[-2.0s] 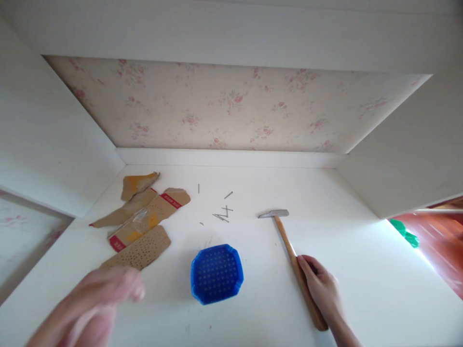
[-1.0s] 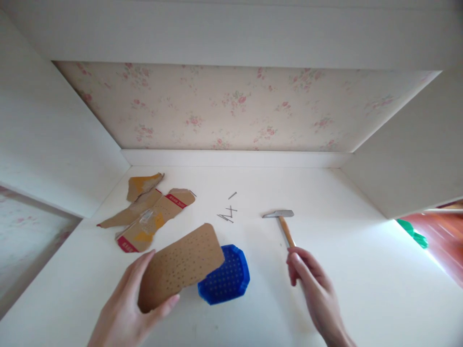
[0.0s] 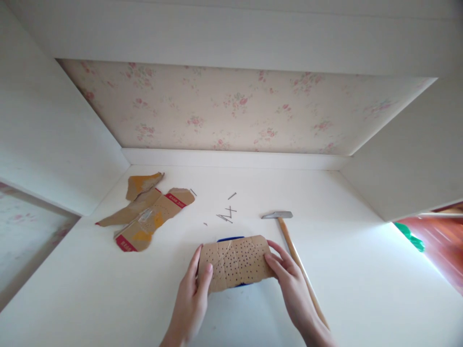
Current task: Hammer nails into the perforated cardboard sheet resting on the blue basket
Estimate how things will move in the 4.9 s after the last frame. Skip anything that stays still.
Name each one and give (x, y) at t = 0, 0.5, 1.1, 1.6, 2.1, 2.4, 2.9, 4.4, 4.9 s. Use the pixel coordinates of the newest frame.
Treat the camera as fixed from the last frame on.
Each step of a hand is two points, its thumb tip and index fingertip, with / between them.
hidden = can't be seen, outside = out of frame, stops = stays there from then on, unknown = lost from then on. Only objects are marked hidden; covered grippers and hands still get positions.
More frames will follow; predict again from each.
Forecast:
thin metal nail: (193, 192) (193, 192) hidden hidden (206, 198) (214, 209) hidden hidden hidden
thin metal nail: (232, 196) (232, 196) (232, 196) (232, 200) (229, 209) (227, 210) hidden hidden hidden
left hand: (207, 263)/(202, 245) (196, 211)/(192, 222) (201, 192)/(200, 193) (198, 200)/(205, 200) (203, 201)/(204, 201) (208, 208)/(209, 212) (223, 221)/(228, 214) (203, 223)/(200, 237) (224, 218)/(224, 219)

